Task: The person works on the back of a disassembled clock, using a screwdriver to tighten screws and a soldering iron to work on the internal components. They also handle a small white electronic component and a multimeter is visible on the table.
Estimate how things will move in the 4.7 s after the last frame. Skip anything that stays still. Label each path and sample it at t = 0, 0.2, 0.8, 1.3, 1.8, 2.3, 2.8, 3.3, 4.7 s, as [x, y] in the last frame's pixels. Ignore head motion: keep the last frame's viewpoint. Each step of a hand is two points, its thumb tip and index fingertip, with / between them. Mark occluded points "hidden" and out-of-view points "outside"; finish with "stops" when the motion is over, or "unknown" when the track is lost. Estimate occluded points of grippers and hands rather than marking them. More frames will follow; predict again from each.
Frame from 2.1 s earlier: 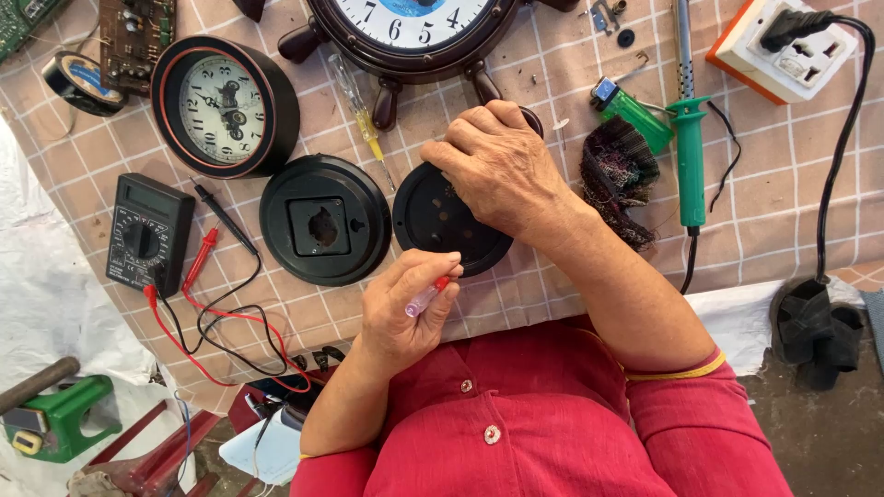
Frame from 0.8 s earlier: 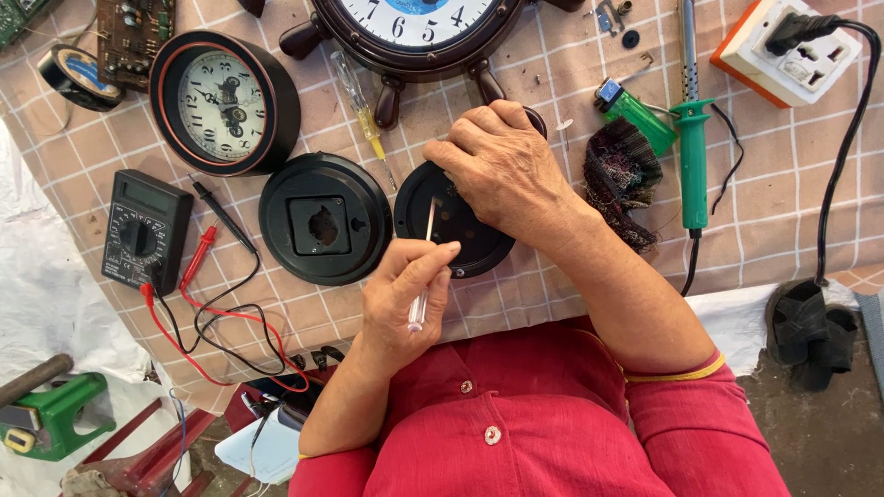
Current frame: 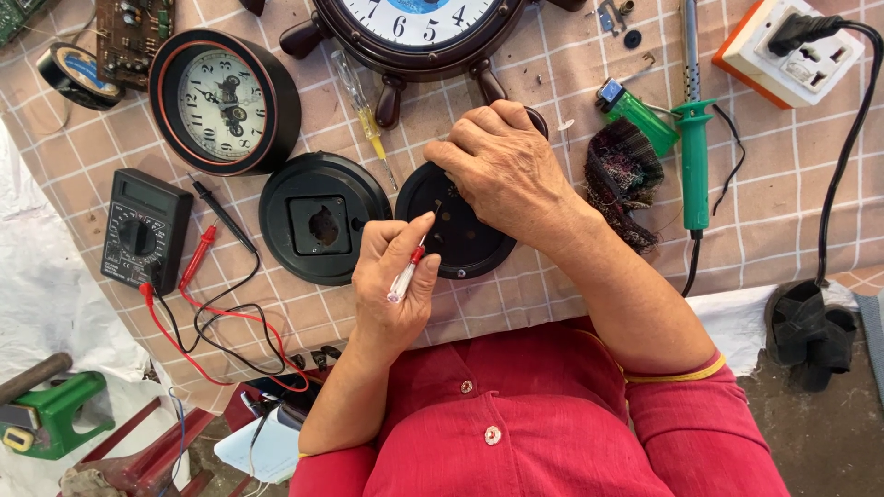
small screwdriver with clear handle and red collar: [413, 262] [420, 261] [407, 254] [402, 249] [394, 264] [445, 240] [507, 156] [484, 156] [513, 134]
left hand: [433, 254]/[430, 216] [439, 252]/[437, 222] [425, 245]/[416, 225] [418, 244]/[408, 221] [408, 258]/[398, 231] [459, 245]/[445, 224] [464, 285]/[446, 252] [444, 228]/[433, 212] [422, 168]/[406, 123]
right hand: [446, 157]/[431, 151] [445, 159]/[431, 151] [449, 158]/[434, 152] [449, 160]/[431, 152] [448, 171]/[419, 166] [437, 258]/[412, 241] [506, 153]/[498, 129] [485, 152]/[483, 129] [523, 137]/[537, 112]

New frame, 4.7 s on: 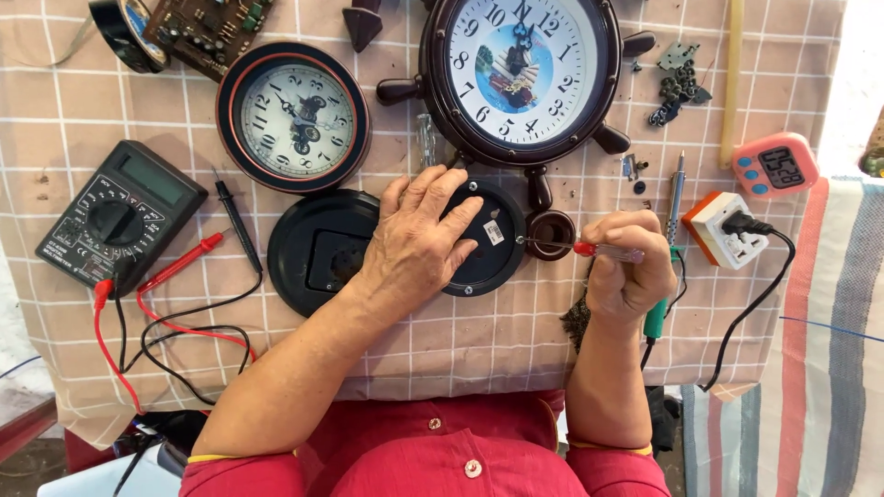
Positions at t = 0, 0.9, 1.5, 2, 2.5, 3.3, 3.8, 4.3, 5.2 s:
small screwdriver with clear handle and red collar: [590, 248] [583, 265] hidden hidden hidden hidden hidden hidden hidden
left hand: [475, 240]/[477, 200] [546, 284]/[551, 239] [583, 260]/[591, 265] [580, 236]/[569, 256] [589, 239]/[580, 257] [598, 237]/[592, 249] [588, 221]/[585, 223] [603, 247]/[594, 261] [599, 245]/[588, 258]
right hand: [606, 256]/[609, 236] [559, 261]/[565, 254] [572, 244]/[568, 222] [555, 237]/[551, 217] [555, 237]/[552, 219] [560, 235]/[557, 220] stops

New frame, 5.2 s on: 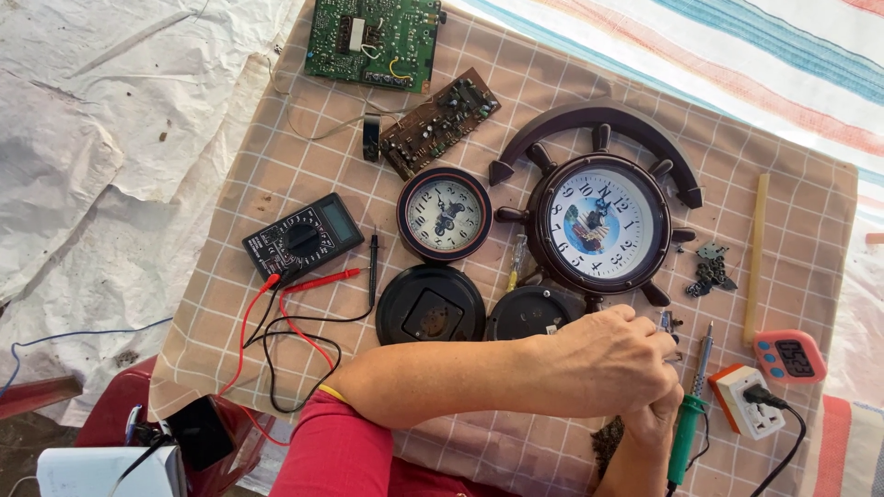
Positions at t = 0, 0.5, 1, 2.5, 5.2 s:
left hand: [647, 366]/[637, 375] [642, 351]/[632, 360] [599, 321]/[608, 324] [626, 356]/[633, 359] unknown
right hand: [615, 346]/[616, 341] [616, 342]/[617, 337] [616, 339]/[616, 336] [613, 335]/[615, 337] [592, 374]/[585, 369]

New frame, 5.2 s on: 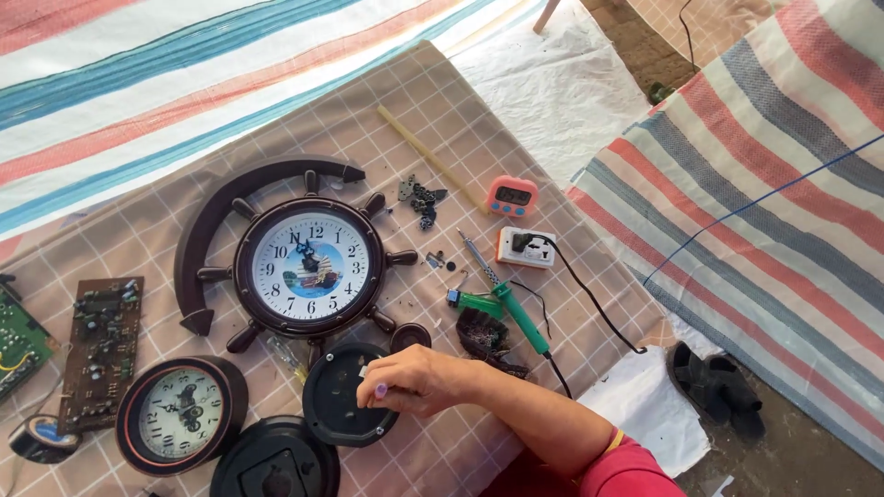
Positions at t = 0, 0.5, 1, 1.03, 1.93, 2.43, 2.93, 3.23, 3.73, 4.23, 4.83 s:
small screwdriver with clear handle and red collar: [378, 392] [371, 396] [379, 367] [378, 369] [382, 370] [379, 371] [386, 377] [377, 420] [365, 433] [370, 437] [376, 447]
right hand: [371, 399]/[362, 403] [368, 402]/[361, 406] [364, 380]/[355, 383] [364, 379]/[356, 382] [367, 372]/[361, 377] [364, 369]/[358, 377] [382, 394]/[390, 390] [377, 424]/[379, 422] [373, 433]/[370, 436] [371, 436]/[365, 439] [371, 442]/[368, 443]

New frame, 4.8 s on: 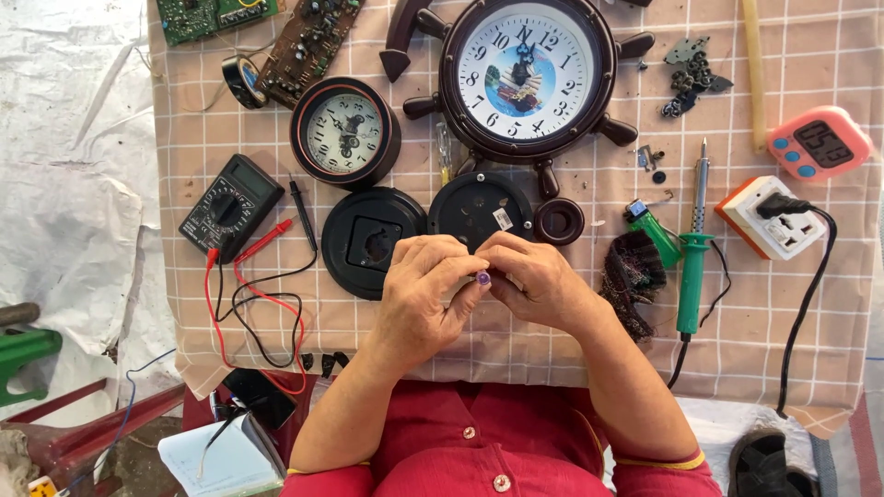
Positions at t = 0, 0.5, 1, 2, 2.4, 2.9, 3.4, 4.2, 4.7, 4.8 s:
small screwdriver with clear handle and red collar: [482, 279] [482, 278] [488, 273] [503, 272] [499, 286] hidden hidden hidden [428, 259] [424, 247]
left hand: [487, 279]/[487, 267] [494, 276]/[492, 265] [493, 270]/[499, 251] [510, 274]/[522, 256] [511, 290]/[519, 271] [512, 295]/[519, 276] [507, 289]/[516, 279] [491, 274]/[502, 265] [422, 269]/[422, 251] [419, 256]/[420, 242]
right hand: [477, 272]/[475, 272] [473, 273]/[480, 272] [487, 267]/[478, 266] [493, 279]/[487, 264] [498, 289]/[487, 274] [498, 283]/[485, 271] [491, 290]/[479, 277] [507, 252]/[501, 239] [506, 236]/[492, 220] [507, 234]/[492, 220]

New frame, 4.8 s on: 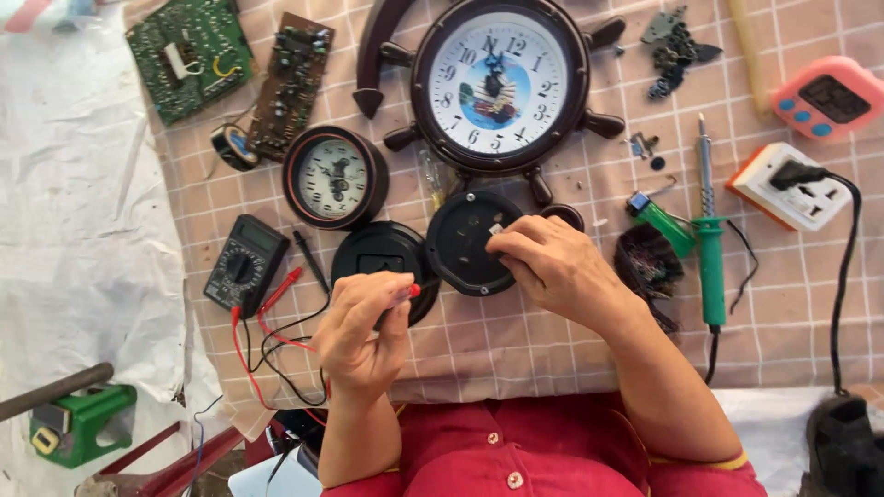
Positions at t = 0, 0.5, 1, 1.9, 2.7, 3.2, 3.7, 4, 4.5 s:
small screwdriver with clear handle and red collar: [410, 291] [403, 261] [412, 270] [400, 285] [396, 298] [385, 281] [408, 268] [421, 261] [423, 257]
left hand: [408, 301]/[405, 288] [402, 270]/[406, 253] [409, 277]/[414, 263] [393, 287]/[394, 274] [393, 297]/[392, 284] [385, 285]/[383, 272] [416, 266]/[412, 255] [425, 266]/[424, 248] [425, 259]/[422, 237]
right hand: [501, 255]/[483, 244] [507, 249]/[487, 241] [507, 246]/[490, 238] [515, 237]/[500, 237] [526, 228]/[509, 232] [524, 225]/[507, 232] [520, 227]/[503, 234] [517, 231]/[498, 236] [518, 236]/[499, 242]

